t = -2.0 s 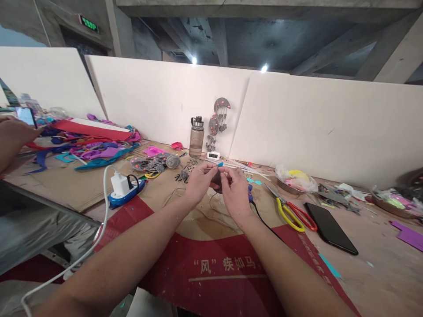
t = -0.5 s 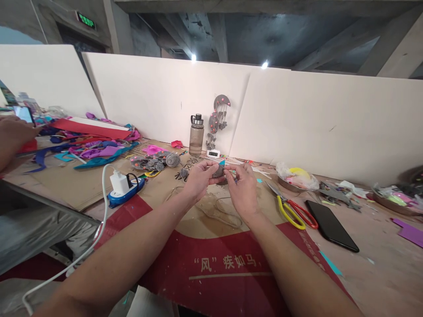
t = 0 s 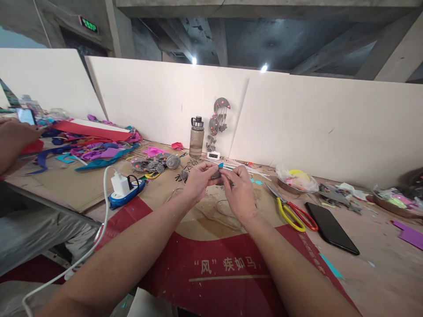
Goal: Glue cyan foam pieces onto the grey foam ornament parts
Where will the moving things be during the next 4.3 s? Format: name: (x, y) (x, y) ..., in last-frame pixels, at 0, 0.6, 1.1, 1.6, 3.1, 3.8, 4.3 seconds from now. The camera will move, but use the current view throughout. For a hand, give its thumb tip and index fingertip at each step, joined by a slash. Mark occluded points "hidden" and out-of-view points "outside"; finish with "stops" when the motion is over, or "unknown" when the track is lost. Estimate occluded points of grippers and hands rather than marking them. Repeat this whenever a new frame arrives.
grey crescent ornament with cyan tip and yarn tail: (217, 173) (220, 175) (221, 176) (222, 181) (219, 185) (218, 185) (215, 176)
left hand: (221, 166)/(217, 169) (223, 168)/(218, 171) (225, 171)/(221, 172) (225, 174)/(218, 174) (226, 174)/(221, 175) (225, 174)/(220, 176) (218, 168)/(214, 170)
right hand: (226, 175)/(218, 172) (230, 170)/(228, 171) (229, 171)/(226, 174) (225, 177)/(224, 180) (228, 177)/(230, 173) (226, 177)/(225, 174) (222, 182)/(225, 171)

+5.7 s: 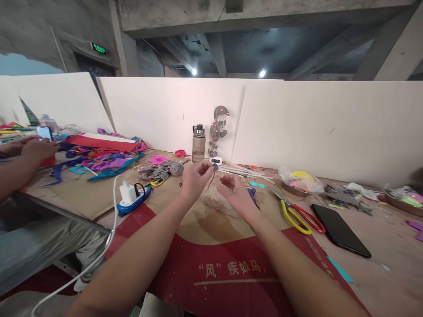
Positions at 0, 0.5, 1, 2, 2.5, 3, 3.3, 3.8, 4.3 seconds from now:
grey crescent ornament with cyan tip and yarn tail: (213, 171) (207, 172) (204, 171) (204, 170) (204, 170) (209, 173) (217, 175) (222, 178) (222, 179)
blue hot glue gun: (252, 194) (250, 179) (248, 167) (226, 172) (227, 172) (245, 186) (255, 193) stops
left hand: (215, 168)/(213, 167) (208, 163)/(205, 166) (205, 164)/(203, 167) (208, 167)/(206, 170) (207, 167)/(206, 168) (212, 166)/(208, 170) (217, 175)/(217, 175) (225, 175)/(222, 176) (225, 176)/(222, 178)

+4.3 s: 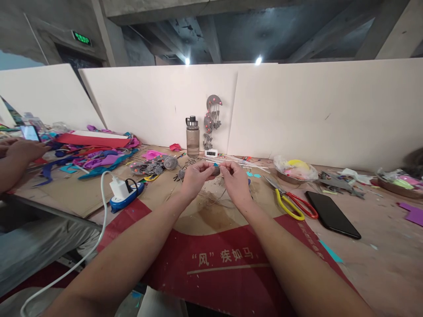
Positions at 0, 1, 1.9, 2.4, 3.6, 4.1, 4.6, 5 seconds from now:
grey crescent ornament with cyan tip and yarn tail: (215, 171) (216, 173) (215, 175) (216, 178) (191, 159) (201, 167) (202, 169) (202, 170)
blue hot glue gun: (249, 182) (249, 182) (249, 182) (249, 182) (234, 180) (228, 172) (220, 160) (218, 161)
left hand: (217, 167)/(215, 170) (218, 170)/(216, 171) (217, 166)/(217, 171) (219, 169)/(216, 172) (181, 147)/(182, 150) (198, 154)/(198, 157) (199, 155)/(199, 158) (201, 157)/(198, 160)
right hand: (222, 167)/(220, 168) (219, 171)/(224, 171) (216, 169)/(219, 173) (217, 169)/(220, 174) (237, 178)/(240, 182) unknown

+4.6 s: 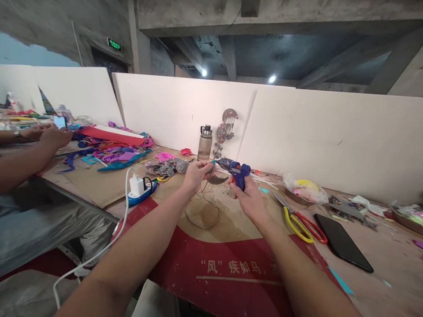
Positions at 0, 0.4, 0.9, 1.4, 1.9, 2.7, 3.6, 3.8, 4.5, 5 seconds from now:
grey crescent ornament with cyan tip and yarn tail: (215, 177) (216, 178) (215, 176) (218, 178) (226, 179) (226, 182) (225, 177) (226, 178) (229, 181) (232, 183)
blue hot glue gun: (237, 171) (235, 172) (237, 172) (249, 183) (265, 199) stops
left hand: (215, 164)/(214, 166) (216, 165)/(213, 168) (215, 163)/(213, 166) (217, 164)/(213, 167) (226, 175)/(224, 174) (229, 173)/(225, 174) (228, 172)/(223, 174) (229, 173)/(224, 175) (231, 175)/(225, 177) (232, 176)/(227, 175)

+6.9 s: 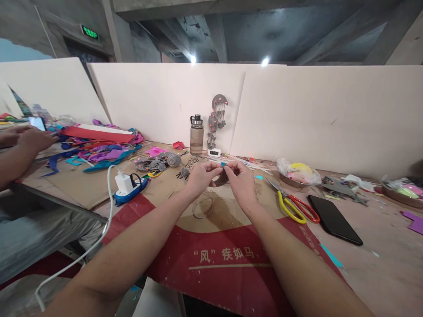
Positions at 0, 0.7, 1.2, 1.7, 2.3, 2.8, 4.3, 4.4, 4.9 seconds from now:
grey crescent ornament with cyan tip and yarn tail: (221, 177) (214, 168) (181, 146) (199, 155) (220, 176) (223, 183) (227, 177) (225, 176) (221, 177)
left hand: (225, 169)/(224, 170) (216, 161)/(213, 162) (168, 142)/(165, 142) (189, 147)/(188, 148) (218, 165)/(218, 166) (226, 171)/(224, 173) (228, 168)/(226, 171) (226, 166)/(224, 169) (224, 165)/(223, 169)
right hand: (226, 167)/(226, 168) (220, 172)/(224, 164) (210, 189)/(212, 196) unknown

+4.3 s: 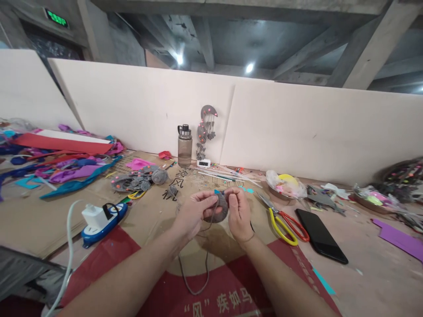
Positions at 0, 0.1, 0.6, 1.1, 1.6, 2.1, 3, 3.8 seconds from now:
grey crescent ornament with cyan tip and yarn tail: (220, 206) (218, 205) (213, 207) (211, 198) (213, 196) (210, 197) (215, 200) (196, 186)
left hand: (221, 197)/(218, 197) (218, 195)/(216, 195) (216, 194)/(215, 195) (216, 193)/(213, 192) (218, 193)/(216, 193) (215, 192)/(210, 191) (219, 197)/(216, 196) (199, 181)/(195, 181)
right hand: (232, 195)/(225, 195) (229, 196)/(223, 191) (219, 199)/(216, 191) (217, 199)/(219, 199) (215, 200)/(214, 198) (218, 197)/(216, 197) (219, 192)/(218, 193) (210, 201)/(209, 207)

